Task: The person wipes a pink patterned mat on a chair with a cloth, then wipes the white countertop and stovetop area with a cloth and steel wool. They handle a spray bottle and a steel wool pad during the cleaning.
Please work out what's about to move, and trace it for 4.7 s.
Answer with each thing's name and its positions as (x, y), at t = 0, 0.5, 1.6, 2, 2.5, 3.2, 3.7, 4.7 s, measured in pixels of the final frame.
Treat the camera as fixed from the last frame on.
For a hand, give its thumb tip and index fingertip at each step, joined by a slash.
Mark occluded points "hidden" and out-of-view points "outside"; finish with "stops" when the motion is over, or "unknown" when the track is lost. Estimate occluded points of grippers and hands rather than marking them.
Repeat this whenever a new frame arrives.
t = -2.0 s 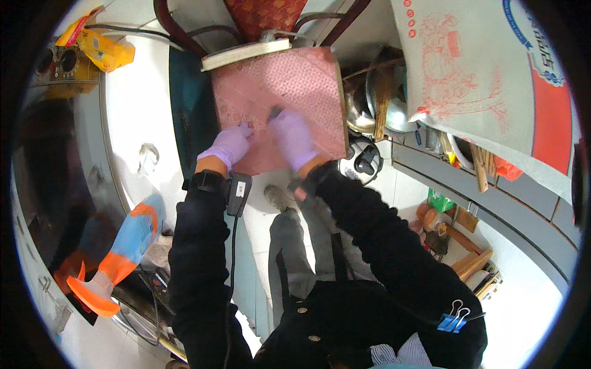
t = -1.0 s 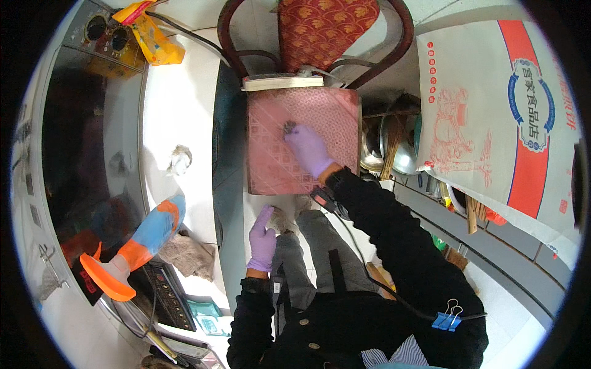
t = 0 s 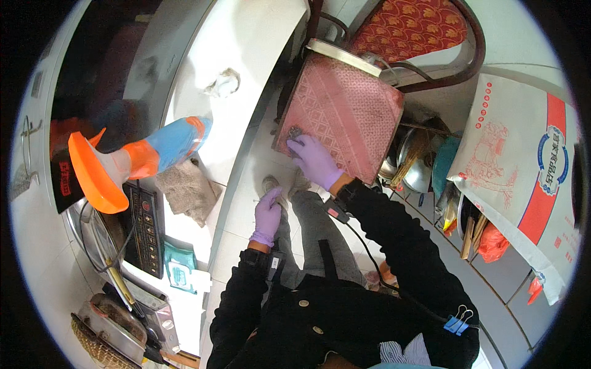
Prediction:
steel wool pad: (295, 135) (273, 131) (279, 138) (280, 136) (277, 137) (315, 66) (310, 63) (309, 55)
left hand: (277, 205)/(280, 186) (273, 211)/(276, 193) (268, 214)/(272, 194) (269, 213)/(274, 194) (270, 216)/(275, 196) (268, 218)/(273, 199) (290, 188)/(292, 163) (312, 166)/(304, 135)
right hand: (291, 156)/(285, 140) (278, 149)/(274, 143) (278, 148)/(274, 144) (282, 150)/(278, 144) (276, 152)/(272, 148) (307, 84)/(305, 77) (311, 79)/(307, 68) (312, 75)/(308, 59)

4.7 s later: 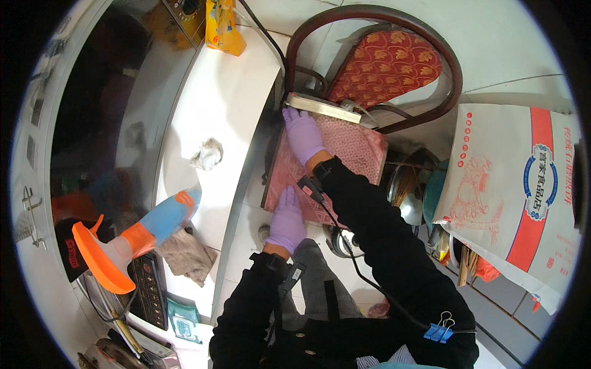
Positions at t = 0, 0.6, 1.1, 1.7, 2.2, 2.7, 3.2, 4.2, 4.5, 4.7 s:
steel wool pad: (289, 110) (294, 113) (290, 110) (295, 109) (293, 126) (293, 109) (335, 124) (378, 134) (365, 133) (379, 132)
right hand: (293, 130)/(288, 113) (294, 130)/(289, 114) (299, 125)/(293, 108) (305, 126)/(300, 108) (298, 135)/(291, 118) (300, 129)/(293, 113) (339, 135)/(335, 120) (370, 136)/(371, 134) (364, 144)/(366, 132) (377, 147)/(380, 137)

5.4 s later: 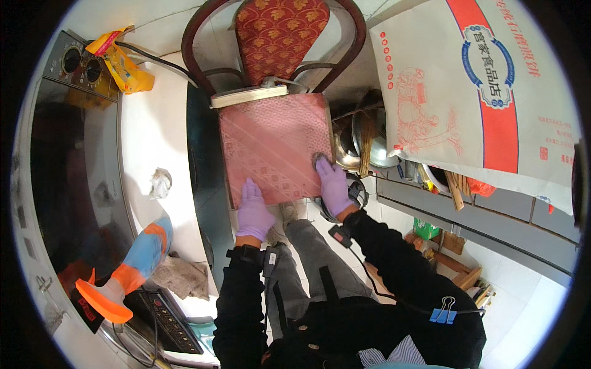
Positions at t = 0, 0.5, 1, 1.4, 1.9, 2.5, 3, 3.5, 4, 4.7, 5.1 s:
steel wool pad: (319, 160) (284, 178) (308, 167) (316, 150) (317, 163) (314, 163) (314, 165) (313, 165) (313, 166) (313, 165) (261, 132)
blue spray bottle with orange trigger: (132, 269) (132, 269) (132, 269) (132, 269) (132, 269) (152, 274) (249, 208) (242, 194) (245, 183) (259, 183) (142, 271)
left hand: (267, 211)/(253, 182) (236, 253)/(229, 225) (181, 316)/(174, 313) (159, 311)/(152, 307) (140, 288)/(109, 300) (149, 246)/(113, 223) (244, 177)/(240, 167) (233, 162)/(229, 154) (239, 151)/(236, 148) (265, 167)/(252, 147) (128, 278)/(98, 262)
right hand: (324, 172)/(318, 156) (285, 185)/(279, 174) (310, 181)/(304, 170) (321, 161)/(313, 150) (325, 176)/(314, 164) (321, 174)/(312, 164) (321, 176)/(310, 163) (320, 178)/(311, 167) (320, 180)/(309, 167) (319, 178)/(309, 164) (263, 144)/(258, 121)

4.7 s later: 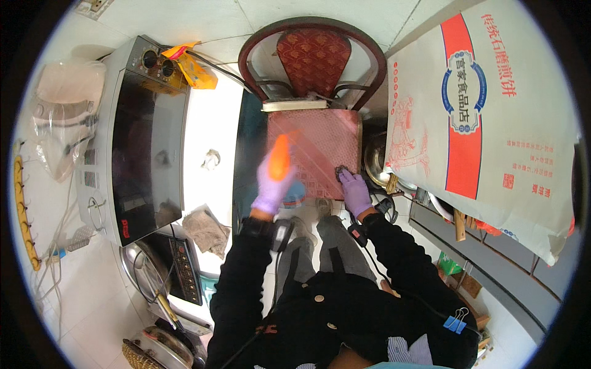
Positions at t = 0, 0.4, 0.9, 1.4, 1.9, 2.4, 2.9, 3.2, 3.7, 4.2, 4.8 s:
steel wool pad: (342, 173) (300, 137) (321, 109) (276, 123) (275, 122) (272, 113) (277, 119) (281, 113) (274, 116) (279, 115) (279, 112)
blue spray bottle with orange trigger: (284, 175) (180, 212) (168, 201) (163, 194) stops
left hand: (292, 164)/(285, 148) (168, 214)/(149, 200) (155, 200)/(141, 193) (154, 186)/(133, 185) (180, 208)/(157, 207) (211, 226)/(187, 220) (237, 228)/(221, 219) (236, 228)/(222, 219) (237, 228)/(224, 219) stops
right hand: (344, 185)/(338, 171) (300, 147)/(300, 127) (315, 111)/(315, 105) (280, 132)/(275, 120) (279, 129)/(275, 118) (274, 120)/(274, 115) (281, 125)/(279, 117) (281, 119)/(278, 108) (279, 123)/(273, 114) (280, 121)/(278, 110) (283, 117)/(280, 106)

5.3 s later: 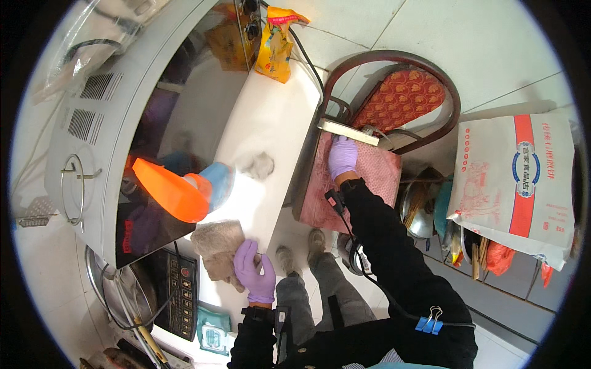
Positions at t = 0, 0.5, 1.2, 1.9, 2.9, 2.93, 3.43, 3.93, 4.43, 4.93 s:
steel wool pad: (340, 138) (361, 144) (319, 189) (346, 155) (298, 221) (305, 222) (327, 209) (379, 176) (385, 175) (379, 204)
right hand: (332, 142)/(336, 139) (359, 151)/(360, 143) (323, 190)/(317, 183) (342, 170)/(340, 160) (309, 233)/(300, 222) (313, 234)/(305, 224) (334, 220)/(327, 209) (380, 186)/(376, 177) (386, 184)/(383, 178) (380, 213)/(377, 206)

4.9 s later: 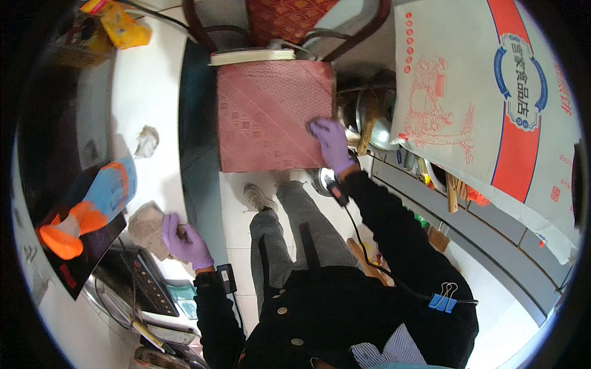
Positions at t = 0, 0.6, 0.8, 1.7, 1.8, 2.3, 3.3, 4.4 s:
steel wool pad: (314, 126) (292, 121) (289, 107) (220, 143) (209, 155) (151, 179) (153, 184) (153, 184)
white wet wipe: hidden hidden hidden (208, 308) (208, 308) (208, 308) (208, 308) (242, 134)
left hand: (185, 223)/(175, 213) (188, 249)/(170, 244) (196, 285)/(179, 286) (199, 319)/(189, 318) (200, 323)/(189, 322) (212, 330)/(200, 330) (215, 329)/(216, 328) (200, 260)/(185, 250)
right hand: (316, 136)/(310, 129) (289, 125)/(284, 108) (289, 115)/(291, 94) (234, 117)/(222, 115) (230, 123)/(214, 123) (160, 160)/(150, 150) (192, 148)/(196, 132) (257, 157)/(250, 136)

